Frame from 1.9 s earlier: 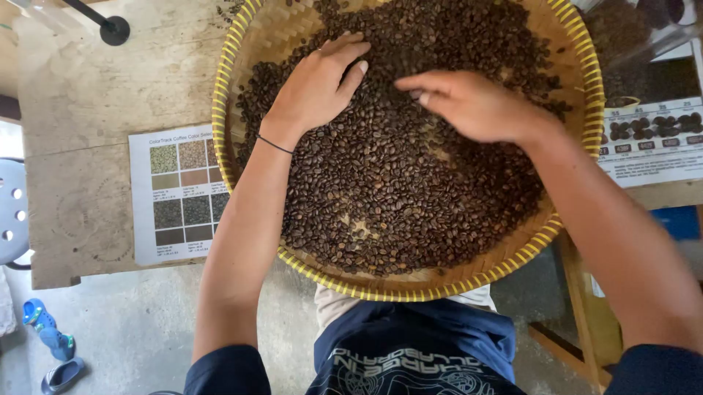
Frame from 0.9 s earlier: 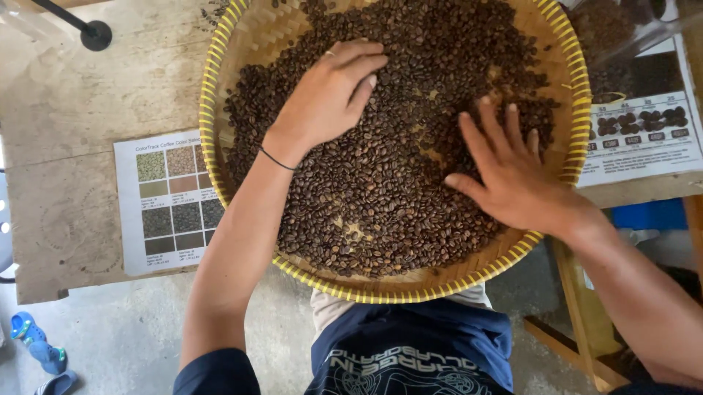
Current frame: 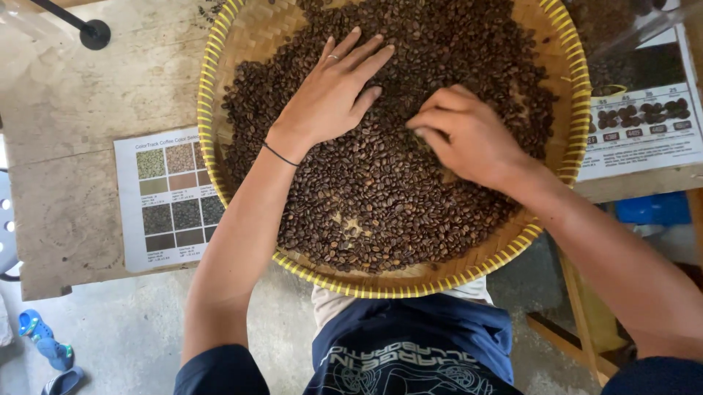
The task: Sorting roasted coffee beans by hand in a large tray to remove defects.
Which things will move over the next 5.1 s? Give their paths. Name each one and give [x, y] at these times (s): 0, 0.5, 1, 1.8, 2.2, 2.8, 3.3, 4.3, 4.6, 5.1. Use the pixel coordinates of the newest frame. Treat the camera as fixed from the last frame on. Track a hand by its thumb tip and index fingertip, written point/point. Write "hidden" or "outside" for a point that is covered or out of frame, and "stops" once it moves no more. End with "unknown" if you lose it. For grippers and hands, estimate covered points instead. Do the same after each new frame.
left hand: [379, 90]/[393, 48] [352, 115]/[367, 125] [376, 134]/[383, 131] [396, 135]/[389, 137] [394, 129]/[384, 130] [399, 97]/[393, 96] [398, 112]/[400, 114] [356, 180]/[358, 180] [365, 183]/[366, 179] [326, 127]/[332, 121]
right hand: [417, 133]/[408, 125] [404, 135]/[394, 130] [409, 134]/[399, 124] [413, 155]/[407, 149] [411, 159]/[409, 154] [427, 123]/[421, 119] [422, 163]/[408, 163] [402, 161]/[397, 154] [421, 132]/[419, 136] [402, 151]/[380, 162]

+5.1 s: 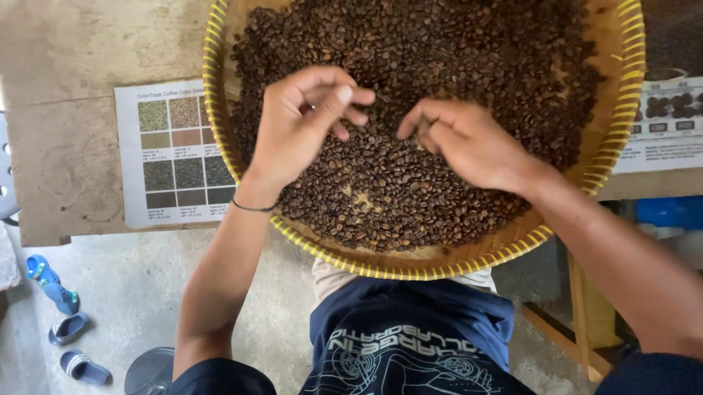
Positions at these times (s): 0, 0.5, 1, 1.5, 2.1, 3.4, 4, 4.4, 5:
left hand: [351, 93]/[358, 87] [332, 85]/[344, 70] [343, 105]/[355, 106] [348, 121]/[367, 125] [328, 162]/[340, 158] [335, 114]/[349, 125] [362, 139]/[372, 137] [373, 136]/[377, 136] [328, 90]/[343, 107]
right hand: [430, 129]/[404, 138] [392, 148]/[385, 141] [436, 113]/[429, 118] [397, 163]/[386, 154] [411, 147]/[397, 142] [398, 148]/[386, 139] [402, 137]/[396, 132] [431, 112]/[434, 116] [415, 115]/[401, 113]

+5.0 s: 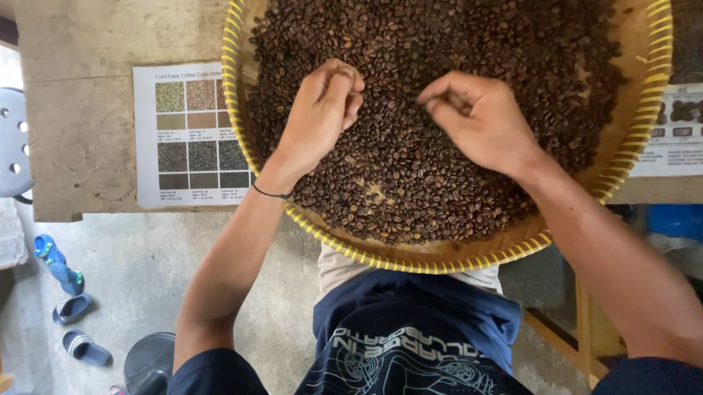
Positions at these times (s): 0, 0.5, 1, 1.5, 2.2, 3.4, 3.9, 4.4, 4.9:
small handful of defective coffee beans: hidden hidden hidden hidden hidden [373, 100] [455, 71] [517, 56] hidden
left hand: [347, 76]/[361, 94] [366, 108]/[384, 126] [383, 157]/[393, 155] [383, 140]/[391, 137] [395, 170]/[405, 175] [384, 71]/[387, 85] [424, 38]/[461, 21] [543, 2]/outside outside
right hand: [433, 106]/[419, 103] [414, 148]/[406, 142] [415, 147]/[405, 137] [411, 151]/[400, 141] [427, 134]/[409, 151] [460, 67]/[464, 89] [525, 9]/[490, 8] [530, 28]/[502, 10] [514, 72]/[508, 99]

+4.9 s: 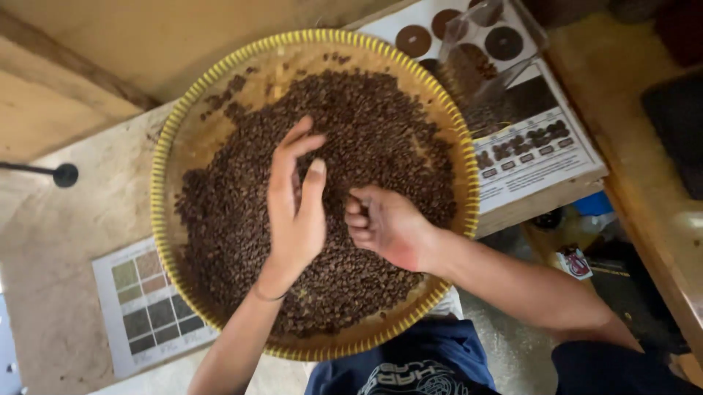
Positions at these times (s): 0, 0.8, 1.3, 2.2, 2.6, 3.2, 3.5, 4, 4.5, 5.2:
left hand: [315, 160]/[324, 132] [266, 187]/[261, 160] [262, 201]/[237, 170] [271, 196]/[236, 163] [330, 231]/[314, 186] [235, 202]/[231, 194] [235, 199]/[233, 195] [199, 192]/[201, 204] [209, 194]/[209, 200] [207, 198]/[205, 191]
right hand: [356, 188]/[357, 208] outside [275, 159]/[269, 126] [306, 201]/[296, 146] [293, 176]/[283, 135] [303, 194]/[282, 169] [308, 173]/[298, 162] [251, 196]/[238, 194] [257, 199]/[250, 196] [277, 173]/[268, 175]

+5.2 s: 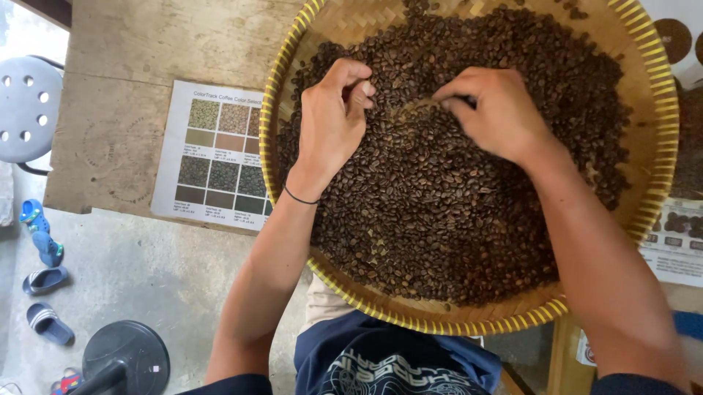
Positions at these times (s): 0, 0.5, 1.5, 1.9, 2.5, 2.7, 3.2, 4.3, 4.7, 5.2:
left hand: [364, 85]/[368, 76] [387, 102]/[406, 102] [403, 87]/[409, 97] [395, 62]/[400, 85] [403, 52]/[418, 44] [400, 43]/[417, 43] [430, 59]/[440, 47] [359, 32]/[372, 16] [372, 63]/[392, 54] [390, 76]/[392, 64]
right hand: [447, 103]/[433, 99] [459, 110]/[446, 106] [491, 114]/[485, 111] [484, 117]/[479, 114] [512, 69]/[485, 71] [457, 88]/[457, 73] [501, 49]/[491, 61] [447, 96]/[449, 93] [488, 94]/[493, 95] [484, 92]/[490, 96]

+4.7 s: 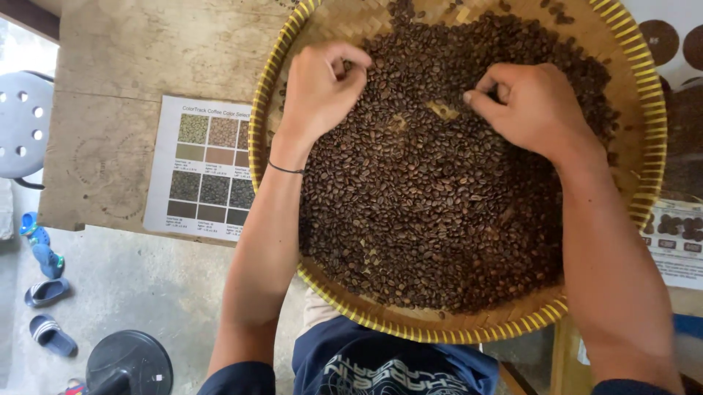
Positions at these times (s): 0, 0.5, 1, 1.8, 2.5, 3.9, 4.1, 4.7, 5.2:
left hand: [355, 76]/[375, 66] [374, 88]/[376, 75] [374, 61]/[374, 76] [426, 124]/[436, 134] [430, 116]/[442, 121] [370, 90]/[357, 97] [373, 94]/[360, 96] [391, 99]/[379, 102] [397, 103]/[389, 105]
right hand: [472, 102]/[478, 104] [469, 102]/[475, 104] [468, 115]/[476, 127] [467, 182]/[467, 190] [454, 130]/[432, 140] [466, 92]/[449, 77] [494, 78]/[477, 75] [504, 97]/[495, 98] [491, 108]/[479, 112]

